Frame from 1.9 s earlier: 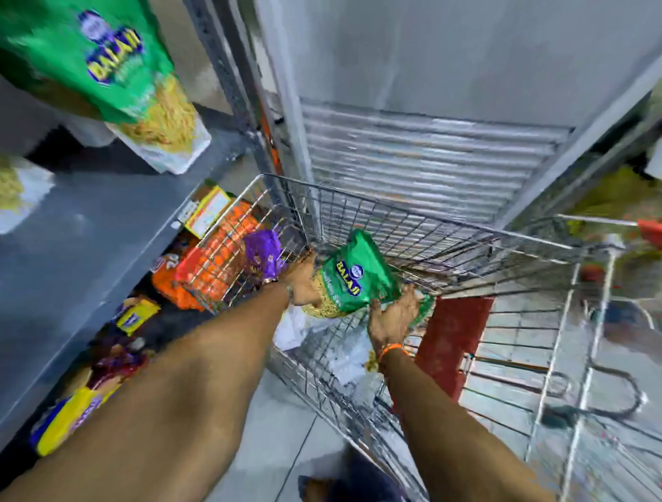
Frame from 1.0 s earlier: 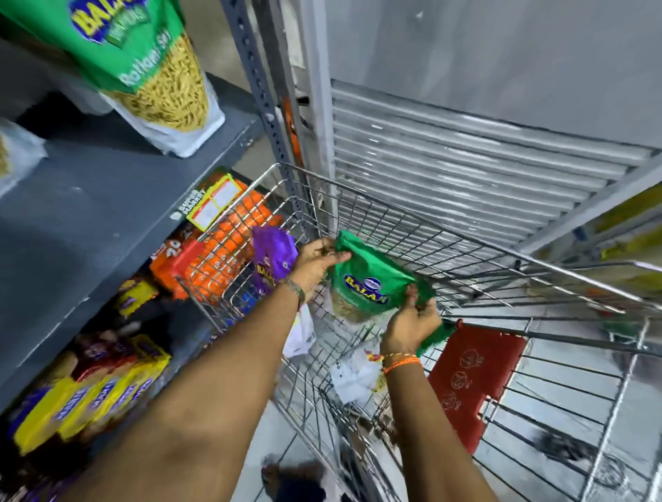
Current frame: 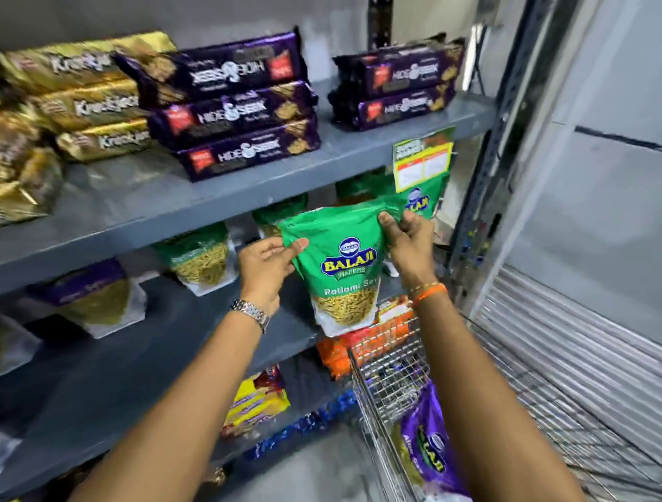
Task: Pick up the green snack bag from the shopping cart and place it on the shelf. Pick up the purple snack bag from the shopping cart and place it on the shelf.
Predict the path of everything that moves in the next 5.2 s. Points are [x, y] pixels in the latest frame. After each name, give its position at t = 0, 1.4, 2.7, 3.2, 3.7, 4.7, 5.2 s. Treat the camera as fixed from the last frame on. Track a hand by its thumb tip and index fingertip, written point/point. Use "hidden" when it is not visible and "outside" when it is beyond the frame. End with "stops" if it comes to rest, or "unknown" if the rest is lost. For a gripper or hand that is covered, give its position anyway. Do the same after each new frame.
green Balaji Ratlami Sev bag: [346, 265] [312, 245] stops
purple Balaji Aloo Sev bag: [429, 445] [429, 445] [373, 353] [123, 354] [31, 362] [35, 356] [35, 356]
left hand: [304, 241]/[293, 243] [414, 383]/[409, 358] [325, 314]/[323, 318] [35, 332]/[25, 333] outside [264, 344]/[258, 326] [498, 477]/[465, 428]
right hand: [374, 212]/[383, 232] [513, 457]/[509, 437] [423, 304]/[416, 321] [158, 287]/[166, 314] [69, 299]/[67, 312] [354, 333]/[352, 321] outside

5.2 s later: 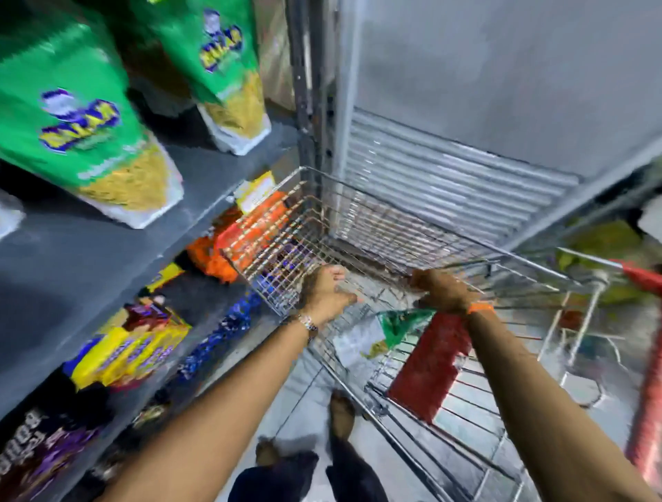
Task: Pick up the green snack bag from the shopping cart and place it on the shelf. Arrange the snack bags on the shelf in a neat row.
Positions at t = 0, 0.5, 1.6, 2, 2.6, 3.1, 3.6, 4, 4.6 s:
green Balaji Ratlami Sev bag: [88, 129] [88, 129] [88, 129] [88, 129] [88, 129] [92, 132] [112, 140] [106, 137] [92, 139]
green Balaji Ratlami Sev bag: [379, 334] [387, 324] [359, 247] [149, 232] outside outside outside outside outside
left hand: [372, 304]/[346, 278] [368, 332]/[363, 311] [311, 314]/[307, 260] [170, 323]/[108, 271] [24, 316]/outside [48, 313]/outside [50, 305]/outside [45, 312]/outside outside
right hand: [427, 301]/[424, 303] [414, 295]/[416, 291] [394, 223]/[389, 224] [148, 154]/[151, 168] outside [57, 217]/[142, 152] [104, 214]/[156, 145] [100, 214]/[150, 142] [84, 231]/[129, 173]

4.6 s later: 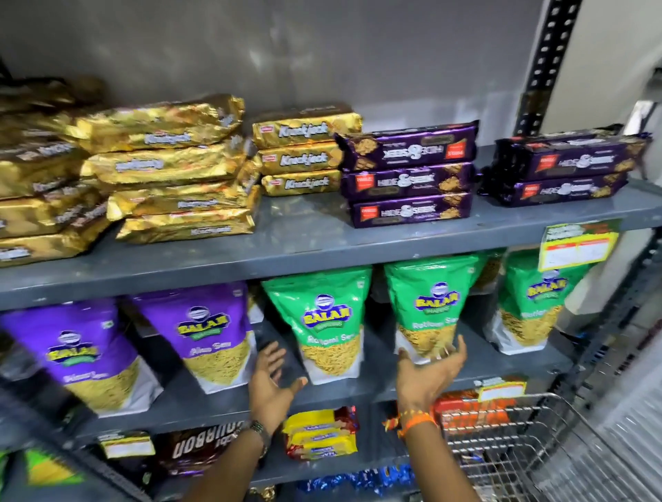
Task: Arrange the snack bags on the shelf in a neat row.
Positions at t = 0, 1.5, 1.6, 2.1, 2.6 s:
left hand: [298, 384]/[274, 350] [205, 388]/[183, 355] [202, 386]/[173, 356] [220, 385]/[192, 354] [221, 380]/[189, 351]
right hand: [394, 352]/[442, 336] [224, 371]/[252, 337] [235, 367]/[261, 339] [296, 373]/[354, 349] [300, 369]/[355, 346]

